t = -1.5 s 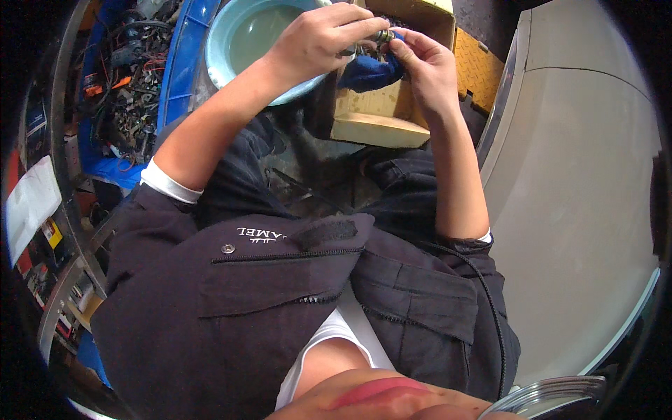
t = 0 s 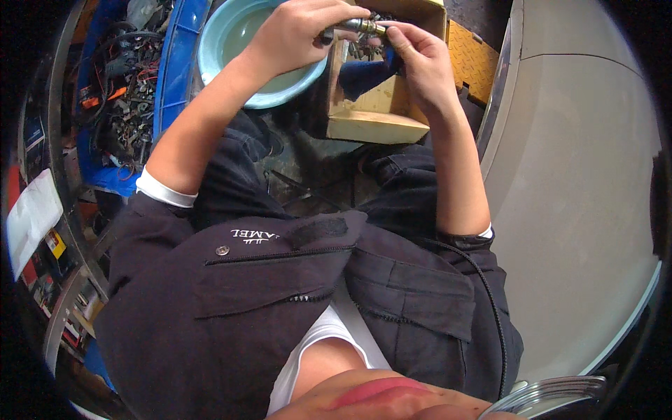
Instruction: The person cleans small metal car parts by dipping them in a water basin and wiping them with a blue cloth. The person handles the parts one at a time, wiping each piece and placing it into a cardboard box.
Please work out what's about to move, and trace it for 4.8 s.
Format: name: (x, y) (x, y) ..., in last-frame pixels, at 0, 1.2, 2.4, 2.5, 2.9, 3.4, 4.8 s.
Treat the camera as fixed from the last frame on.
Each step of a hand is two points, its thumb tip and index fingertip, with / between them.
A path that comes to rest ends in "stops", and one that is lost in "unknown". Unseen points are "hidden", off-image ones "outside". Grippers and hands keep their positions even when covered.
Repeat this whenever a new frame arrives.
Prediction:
cylindrical metal solenoid valve: (355, 27) (332, 9) (340, 34) (337, 34) (341, 38) (339, 33) (326, 36)
blue cloth: (368, 75) (344, 88) (349, 78) (346, 74) (361, 65) (356, 61) (346, 68)
left hand: (337, 31)/(373, 14) (342, 16)/outside (346, 44)/(353, 24) (345, 43)/(351, 22) (345, 56)/(353, 33) (346, 47)/(356, 27) (350, 43)/(338, 61)
right hand: (390, 32)/(379, 30) (383, 46)/(380, 35) (337, 101)/(339, 97) (338, 88)/(343, 83) (368, 46)/(376, 40) (367, 52)/(369, 33) (366, 65)/(360, 40)

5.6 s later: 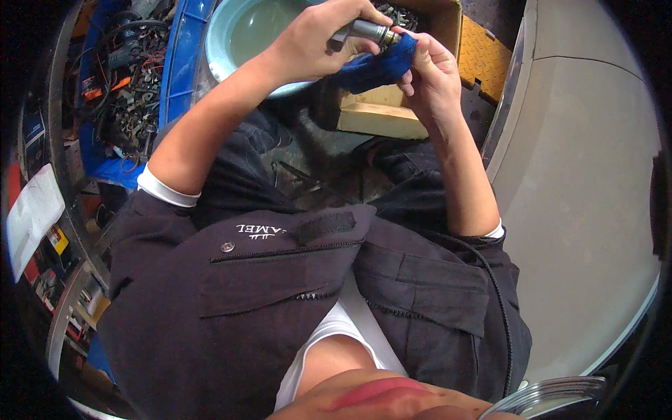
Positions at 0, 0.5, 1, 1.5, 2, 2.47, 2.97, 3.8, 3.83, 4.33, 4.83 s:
cylindrical metal solenoid valve: (365, 30) (366, 22) (360, 40) (362, 46) (382, 28) (375, 45) (350, 47) (357, 43) (352, 46) (386, 44) (379, 33)
blue cloth: (375, 67) (377, 58) (390, 49) (385, 54) (391, 56) (384, 74) (370, 55) (372, 60) (371, 62) (389, 80) (392, 74)
left hand: (371, 41)/(384, 21) (362, 38)/(374, 15) (358, 49)/(371, 21) (363, 54)/(375, 29) (362, 42)/(382, 22) (355, 41)/(389, 28) (353, 34)/(352, 41) (355, 34)/(354, 38) (354, 36)/(351, 45) (377, 41)/(381, 29) (369, 34)/(377, 21)
right hand: (424, 40)/(389, 36) (414, 38)/(410, 25) (413, 51)/(411, 21) (381, 61)/(389, 35) (394, 47)/(406, 28) (389, 56)/(380, 59) (369, 63)/(380, 40) (370, 62)/(381, 53) (368, 65)/(381, 54) (406, 35)/(397, 57) (396, 46)/(389, 53)

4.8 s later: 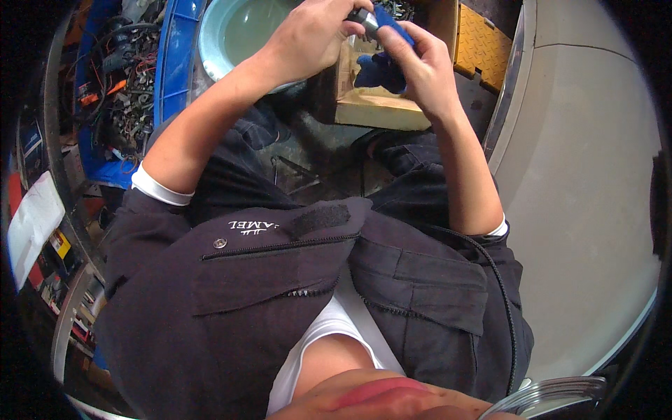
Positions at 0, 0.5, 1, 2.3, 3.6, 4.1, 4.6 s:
cylindrical metal solenoid valve: (368, 21) (354, 34) (369, 22) (362, 26) (360, 10) (369, 11) (350, 18)
blue cloth: (383, 63) (372, 47) (374, 84) (373, 55) (392, 36) (381, 61) (382, 41)
left hand: (357, 24)/(364, 10) (353, 23)/(353, 21) (358, 13)/(371, 1) (357, 14)/(353, 10) (363, 23)/(362, 9) (364, 23)/(371, 8) (355, 27)/(359, 12)
right hand: (385, 34)/(380, 42) (361, 56)/(384, 60) (386, 36)/(384, 67) (369, 50)/(388, 47) (387, 31)/(392, 10) (383, 38)/(374, 19) (368, 45)/(395, 23)

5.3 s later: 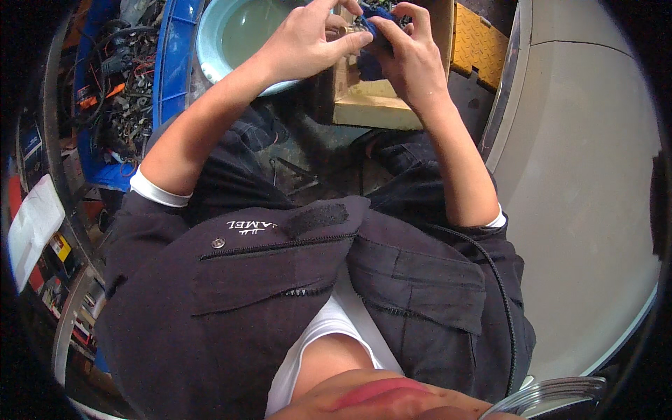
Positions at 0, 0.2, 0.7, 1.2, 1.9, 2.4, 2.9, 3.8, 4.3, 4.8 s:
cylindrical metal solenoid valve: (362, 24) (356, 36) (353, 36) (365, 27) (368, 21) (365, 25) (351, 29) (347, 22) (345, 21) (354, 27)
blue cloth: (375, 47) (377, 50) (374, 58) (401, 61) (392, 58) (396, 50) (392, 60) (395, 60) (390, 60) (398, 63)
left hand: (367, 40)/(352, 26) (363, 47)/(355, 26) (354, 20)/(327, 42) (352, 29)/(353, 18) (353, 19)/(354, 7) (361, 12)/outside (344, 8)/outside outside outside (356, 34)/(366, 15)
right hand: (373, 42)/(374, 19) (367, 52)/(368, 30) (379, 45)/(375, 26) (413, 19)/(412, 12) (396, 25)/(393, 13) (390, 30)/(395, 22) (386, 39)/(390, 30) (396, 34)/(396, 11) (393, 34)/(390, 20) (402, 27)/(409, 2)

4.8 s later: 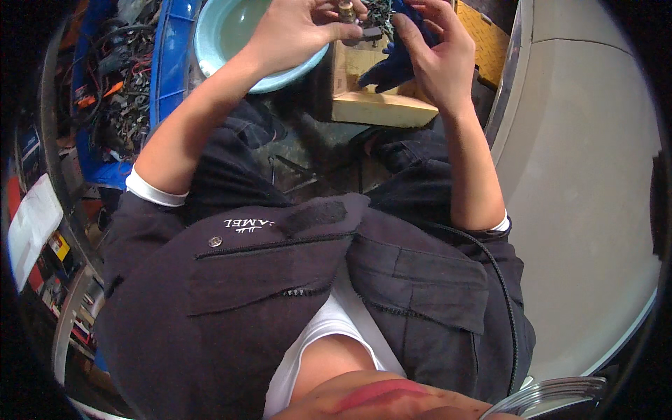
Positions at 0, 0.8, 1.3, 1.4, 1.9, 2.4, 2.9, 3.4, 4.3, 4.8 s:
cylindrical metal solenoid valve: (351, 23) (340, 4) (347, 11) (344, 16) outside (334, 1) (342, 6) outside (180, 90) (137, 155)
blue cloth: (396, 59) (355, 51) (368, 34) (367, 43) (363, 38) (358, 39) (373, 34) (369, 16) (343, 48) (354, 45)
left hand: (353, 29)/(363, 11) (343, 17)/outside (341, 16)/(356, 5) (335, 20)/(359, 13) (347, 2)/outside outside outside outside (170, 96)/(154, 81) (144, 144)/(137, 148)
right hand: (400, 22)/outside (373, 63)/(354, 40) (374, 22)/(374, 12) (376, 17)/(372, 9) (366, 18)/(371, 13) (363, 25)/(361, 8) (400, 5)/(387, 6) outside outside (373, 2)/(365, 5)

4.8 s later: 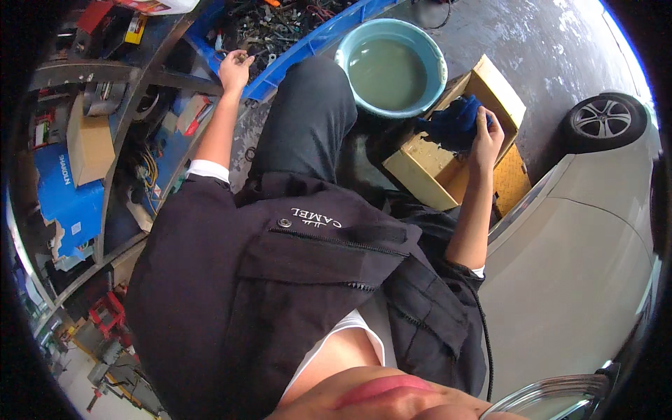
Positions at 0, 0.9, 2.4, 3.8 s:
blue cloth: (452, 124) (480, 133) (453, 50) (389, 80)
left hand: (253, 57)/(245, 54) (477, 133)/(490, 108) outside (369, 98)/(388, 73)
right hand: (480, 109)/(473, 107) (502, 120)/(503, 115) (490, 64)/(498, 57) (380, 98)/(395, 72)

